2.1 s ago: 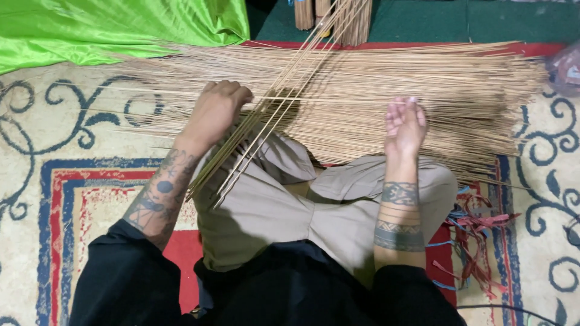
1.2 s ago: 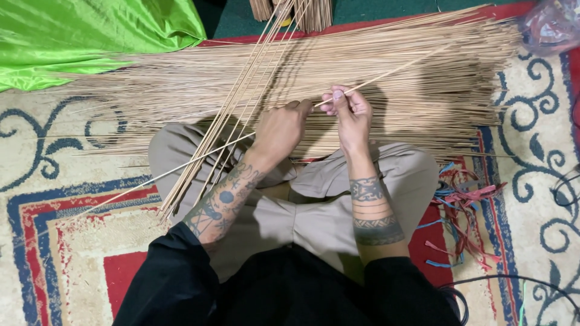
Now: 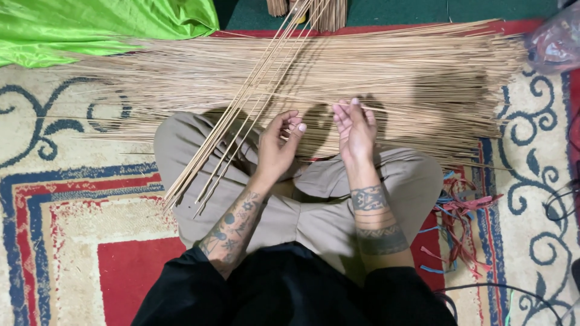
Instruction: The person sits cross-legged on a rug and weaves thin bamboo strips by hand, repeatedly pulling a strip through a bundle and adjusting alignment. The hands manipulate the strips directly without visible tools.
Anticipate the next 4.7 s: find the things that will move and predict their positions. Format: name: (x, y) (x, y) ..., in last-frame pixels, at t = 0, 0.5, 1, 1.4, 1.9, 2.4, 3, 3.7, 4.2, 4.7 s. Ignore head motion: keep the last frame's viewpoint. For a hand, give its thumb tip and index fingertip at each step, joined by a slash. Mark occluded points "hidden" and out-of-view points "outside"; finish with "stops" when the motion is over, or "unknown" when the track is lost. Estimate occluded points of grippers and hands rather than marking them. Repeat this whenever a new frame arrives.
bundle of thin bamboo strips: (245, 100) (245, 100) (245, 100) (245, 100) (245, 100) (256, 107) (361, 86) (385, 86) (351, 106) (353, 105)
single thin bamboo strip: (263, 93) (192, 129) (287, 57) (356, 80) (362, 68) (282, 98) hidden hidden hidden hidden
left hand: (303, 127)/(296, 112) (270, 124)/(281, 124) (310, 85)/(306, 98) (340, 122)/(336, 106) (303, 169)/(305, 162) (258, 174)/(211, 137) (302, 176)/(295, 173) (276, 141)/(291, 146) (298, 162)/(307, 159) (304, 169)/(306, 155)
right hand: (355, 100)/(356, 104) (335, 115)/(350, 114) (329, 116)/(330, 106) (341, 115)/(330, 110) (324, 124)/(320, 117) (268, 134)/(275, 123) (361, 83)/(342, 85) (345, 109)/(327, 105) (321, 136)/(318, 127) (334, 125)/(330, 115)

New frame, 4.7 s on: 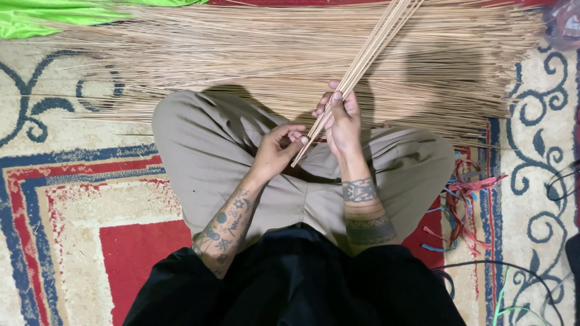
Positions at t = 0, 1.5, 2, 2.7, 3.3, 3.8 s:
bundle of thin bamboo strips: (359, 69) (338, 67) (340, 68) (342, 70) stops
left hand: (304, 140)/(306, 126) (307, 138)/(302, 136) (305, 132)/(301, 132) (295, 129)/(299, 136) (294, 127)/(300, 132) (287, 124)/(293, 130)
right hand: (337, 92)/(333, 82) (316, 100)/(315, 86) (316, 101)/(316, 87) stops

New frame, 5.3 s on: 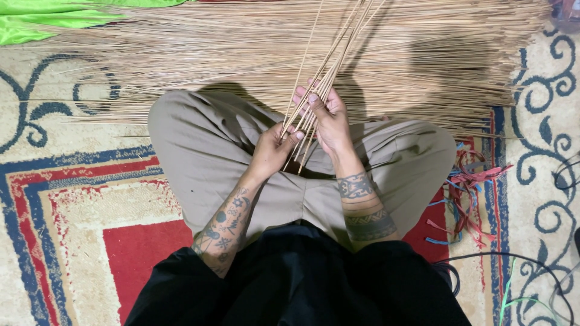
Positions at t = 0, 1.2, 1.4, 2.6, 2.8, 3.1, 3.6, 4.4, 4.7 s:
bundle of thin bamboo strips: (331, 69) (345, 54) (373, 49) (288, 86) (213, 89) (215, 91) (232, 86) (208, 73) (212, 75)
left hand: (305, 134)/(299, 135) (314, 134)/(313, 140) (298, 128)/(302, 129) (250, 154)/(249, 146) (200, 131)/(198, 124) (195, 132)/(186, 125) (232, 109)/(236, 56) (231, 60)/(228, 61) (239, 70)/(229, 63)
right hand: (311, 95)/(313, 79) (335, 78)/(319, 76) (356, 69)/(337, 79) (284, 80)/(274, 84) (258, 112)/(258, 92) (277, 102)/(275, 87) (297, 106)/(300, 88) (291, 109)/(290, 97) (291, 111)/(290, 99)

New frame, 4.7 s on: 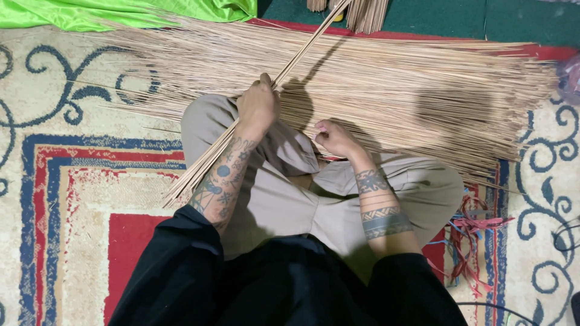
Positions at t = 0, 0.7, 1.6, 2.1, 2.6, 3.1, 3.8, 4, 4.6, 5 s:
bundle of thin bamboo strips: (257, 98) (258, 117) stops
single thin bamboo strip: hidden hidden (396, 92) (424, 104) (456, 109) (452, 141) (448, 147) (449, 155) (450, 155) (447, 165)
left hand: (277, 96)/(270, 88) (307, 133)/(309, 131) (310, 108)/(312, 108) (317, 114)/(320, 113) (324, 119)/(331, 114) (319, 121)/(326, 121) (318, 109)/(320, 108) (318, 114)/(321, 112) (320, 130)/(320, 122) (309, 126)/(311, 126)
right hand: (317, 139)/(316, 128) (331, 138)/(325, 137) (301, 149)/(299, 153) (327, 111)/(330, 103) (376, 106)/(377, 100) (369, 107)/(375, 96) (348, 113)/(347, 108) (348, 115)/(345, 111) (348, 137)/(343, 133) (330, 130)/(325, 130)

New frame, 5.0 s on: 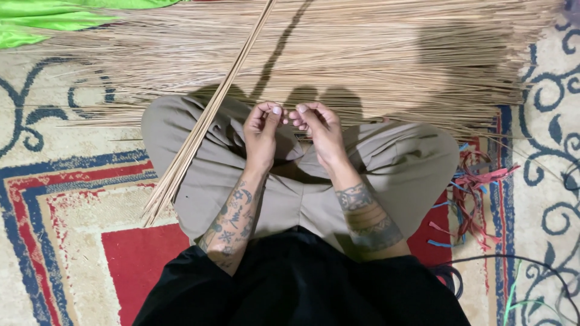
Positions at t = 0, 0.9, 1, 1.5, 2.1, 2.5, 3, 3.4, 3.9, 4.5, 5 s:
single thin bamboo strip: (435, 127) (437, 128) (438, 127) (438, 118) (439, 118) (425, 125) (415, 112) (410, 112) (409, 114) (396, 109) (396, 111)
left hand: (276, 107)/(279, 106) (278, 110)/(280, 106) (278, 110)/(280, 106) (287, 113)/(286, 104) (278, 110)/(281, 107) (280, 113)/(282, 108) (278, 111)/(278, 105) (280, 112)/(282, 108) (278, 111)/(281, 109) (260, 106)/(263, 104) (261, 106)/(264, 104)
right hand: (300, 108)/(296, 108) (299, 112)/(293, 113) (299, 114)/(293, 112) (307, 109)/(299, 107) (306, 111)/(301, 108) (298, 117)/(292, 113) (306, 111)/(299, 109) (301, 119)/(295, 114) (299, 116)/(293, 114) (323, 113)/(305, 101) (312, 112)/(303, 102)

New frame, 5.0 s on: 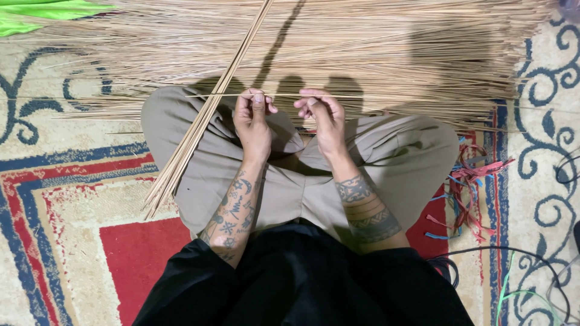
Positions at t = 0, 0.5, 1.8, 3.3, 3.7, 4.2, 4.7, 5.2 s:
single thin bamboo strip: (394, 99) (384, 100) (372, 99) (313, 97) (314, 103) (305, 100) stops
left hand: (259, 94)/(262, 92) (282, 102)/(284, 100) (274, 98)/(277, 97) (271, 97)/(275, 95) (282, 100)/(283, 97) (284, 102)/(286, 96) (279, 100)/(281, 93) (283, 102)/(284, 99)
right hand: (310, 100)/(301, 90) (295, 108)/(289, 101) (306, 99)/(297, 96) (310, 98)/(301, 93) (297, 108)/(289, 101) (304, 101)/(293, 100) (308, 98)/(294, 97) (291, 114)/(288, 105)

